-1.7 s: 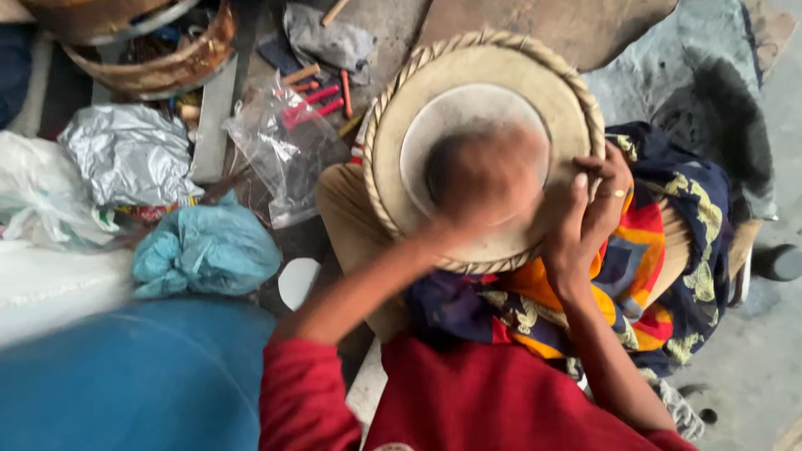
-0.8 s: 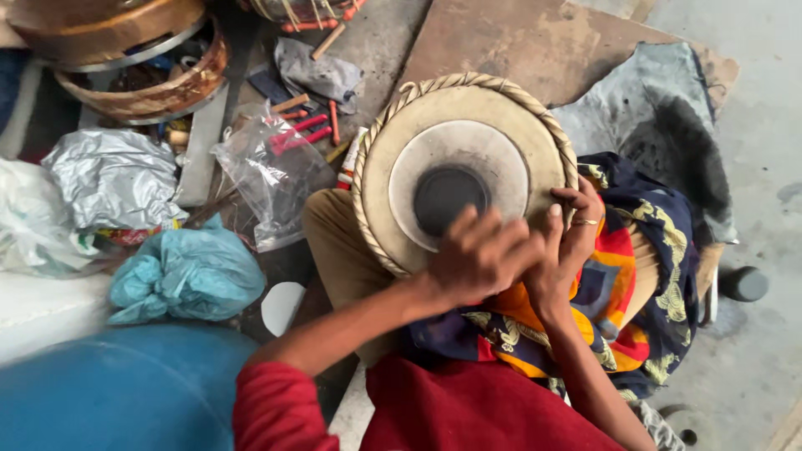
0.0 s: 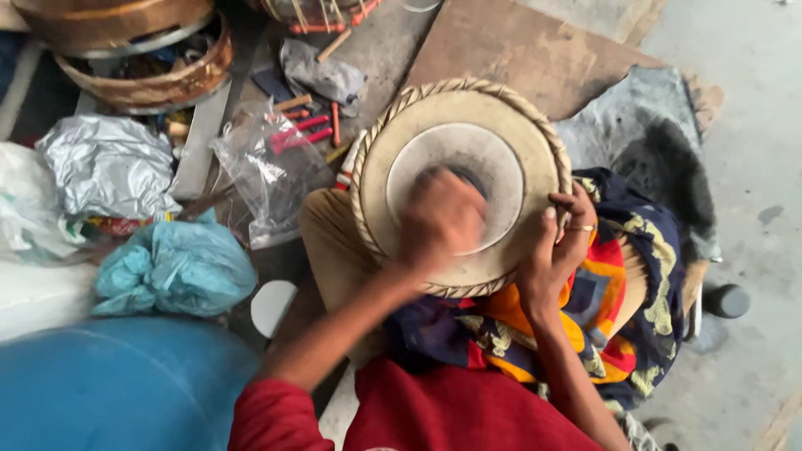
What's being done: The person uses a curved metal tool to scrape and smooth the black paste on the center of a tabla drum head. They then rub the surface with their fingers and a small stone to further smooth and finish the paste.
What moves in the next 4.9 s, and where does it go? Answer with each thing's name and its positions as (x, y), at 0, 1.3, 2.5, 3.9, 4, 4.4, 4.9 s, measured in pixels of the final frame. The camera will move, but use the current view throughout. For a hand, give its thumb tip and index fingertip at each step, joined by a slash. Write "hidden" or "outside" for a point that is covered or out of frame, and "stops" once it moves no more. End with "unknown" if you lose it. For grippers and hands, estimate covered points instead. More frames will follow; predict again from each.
left hand: (464, 199)/(455, 196) (455, 177)/(459, 170) (427, 118)/(432, 99) (444, 126)/(429, 110) (496, 192)/(490, 187) (480, 167)/(483, 145) (501, 204)/(498, 191)
right hand: (551, 213)/(555, 198) (561, 221)/(565, 206) (555, 211)/(561, 196) (557, 208)/(560, 188) (555, 209)/(558, 188) (554, 210)/(566, 186) (563, 210)/(566, 194)

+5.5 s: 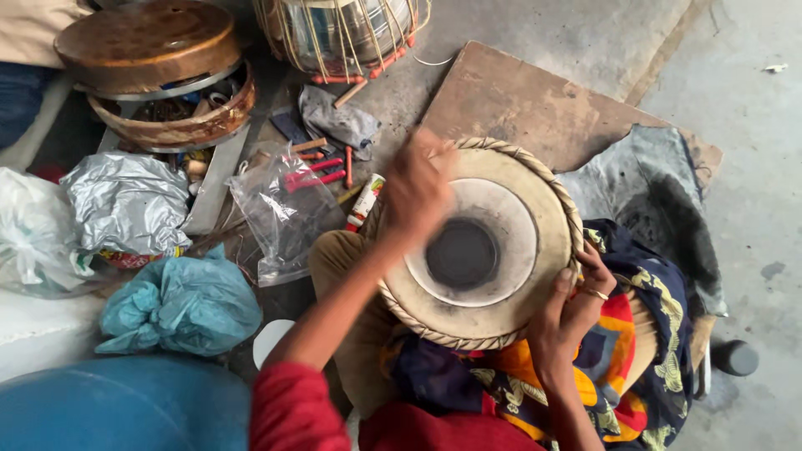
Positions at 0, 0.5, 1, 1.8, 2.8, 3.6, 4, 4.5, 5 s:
tabla drum with braided rim and black center: (476, 243) (478, 243) (471, 247) (481, 244) (496, 242) (484, 228) (482, 222) (487, 219) (501, 224)
left hand: (458, 185)/(457, 167) (441, 163)/(441, 145) (432, 178)/(436, 171) (460, 213)/(459, 195) (445, 162)/(443, 168) (489, 216)/(489, 190) (513, 239)/(507, 228) (508, 208)/(511, 183) (504, 269)/(513, 273)
right hand: (566, 268)/(579, 253) (563, 269)/(579, 255) (558, 274)/(567, 259) (570, 271)/(576, 258) (631, 289)/(605, 299) (600, 282)/(586, 279) (591, 276)/(582, 274) (588, 273)/(589, 269) (660, 227)/(656, 215)

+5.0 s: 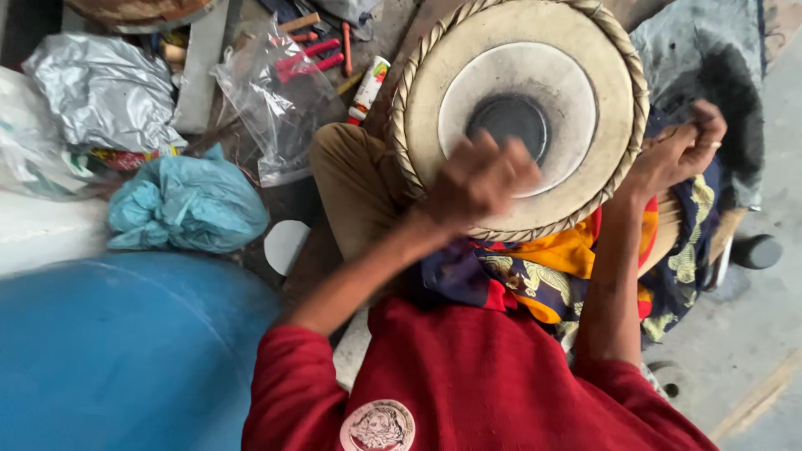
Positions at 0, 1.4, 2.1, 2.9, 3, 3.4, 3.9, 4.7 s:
tabla drum with braided rim and black center: (520, 115) (549, 115) (546, 114) (547, 114) (550, 110) (558, 103) (559, 103) (563, 98)
smooth black polishing stone: hidden (561, 132) hidden hidden hidden (596, 71) (549, 114) (611, 49)
left hand: (520, 159)/(531, 162) (483, 153)/(482, 133) (483, 151)/(477, 130) (485, 148)/(502, 119) (484, 145)/(500, 114) (493, 145)/(513, 100) (495, 147)/(512, 101) (501, 133)/(506, 98)
right hand: (705, 110)/(703, 96) (551, 121)/(550, 127) (625, 44)/(620, 32) (593, 48)/(589, 52) (598, 52)/(613, 35) (619, 47)/(641, 15) (595, 78)/(595, 46) outside

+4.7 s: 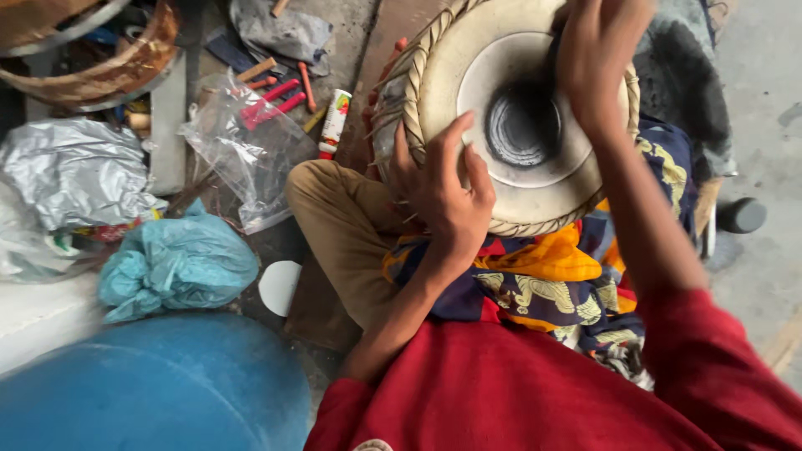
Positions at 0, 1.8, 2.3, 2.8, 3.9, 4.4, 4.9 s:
tabla drum with braided rim and black center: (518, 108) (527, 100) (530, 96) (536, 92) (490, 131) (474, 138) (454, 134)
smooth black polishing stone: (558, 50) hidden hidden hidden hidden (460, 193) hidden
left hand: (466, 149)/(463, 117) (468, 151)/(459, 113) (475, 134)/(466, 98) (481, 134)/(476, 104) (530, 216)/(510, 160) (473, 185)/(422, 133) (461, 140)/(472, 128)
right hand: outside (512, 72)/(514, 52) (544, 24)/outside outside (564, 26)/(566, 43) (515, 96)/(512, 69) (566, 159)/(589, 127)

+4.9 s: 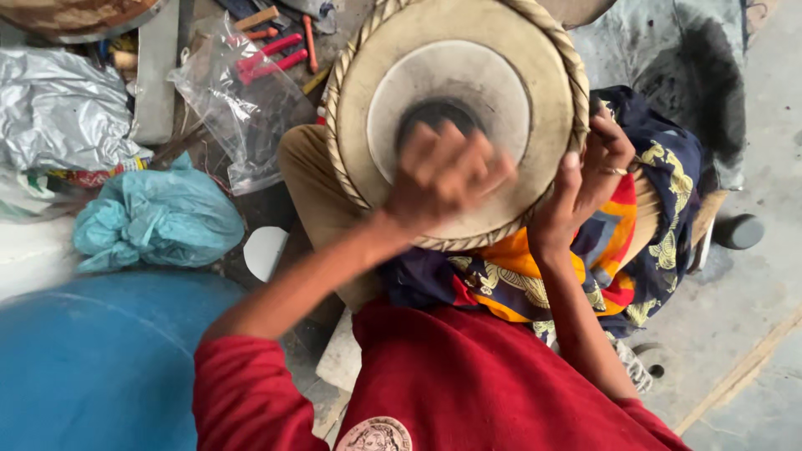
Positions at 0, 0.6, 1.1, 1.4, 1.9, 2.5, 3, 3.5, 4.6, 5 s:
left hand: (463, 124)/(476, 112) (400, 19)/outside (451, 73)/(448, 51) (420, 32)/(406, 9) (432, 93)/(426, 89) (428, 88)/(414, 79) (401, 37)/(389, 7) (417, 55)/(411, 36) (431, 95)/(430, 59) (433, 68)/(408, 45)
right hand: (570, 157)/(599, 125) (598, 137)/(583, 132) (597, 137)/(596, 133) (596, 146)/(601, 129) (596, 140)/(609, 112) (605, 134)/(608, 115) (601, 131)/(607, 116) (598, 122)/(589, 112) (592, 127)/(587, 121) (592, 125)/(588, 120)

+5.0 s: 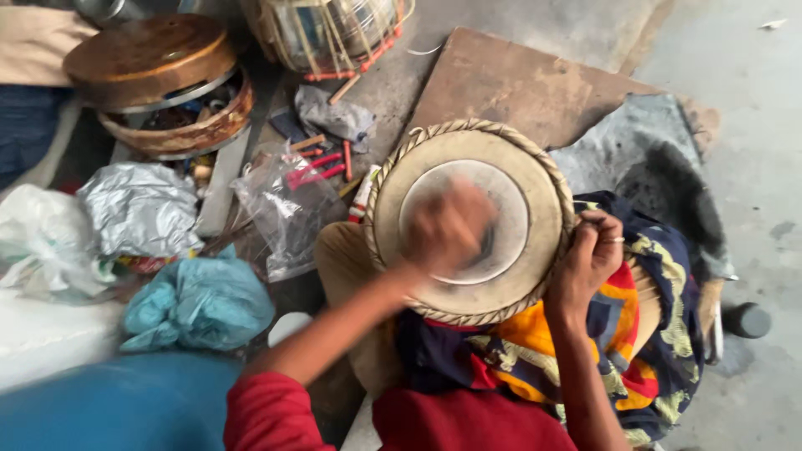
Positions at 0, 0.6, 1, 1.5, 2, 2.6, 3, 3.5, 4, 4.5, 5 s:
tabla drum with braided rim and black center: (470, 222) (468, 219) (469, 219) (466, 223) (474, 228) (470, 217) (470, 218) (464, 213) (462, 216) (452, 216) (457, 219)
left hand: (448, 177)/(428, 160) (462, 197)/(449, 174) (464, 202)/(460, 177) (472, 235)/(478, 210) (426, 182)/(427, 170) (456, 177)/(449, 161) (446, 141)/(442, 134) (464, 165)/(468, 154) (476, 205)/(483, 184) (496, 242)/(498, 239) (478, 219)/(473, 215)
right hand: (588, 219)/(583, 215) (593, 227)/(593, 224) (596, 225)/(610, 222) (593, 226)/(607, 226) (600, 229)/(610, 230) (593, 217)/(605, 215) (595, 221)/(608, 218) (583, 208)/(597, 205) (581, 210)/(594, 207) (570, 204)/(578, 202) (574, 214)/(593, 210)

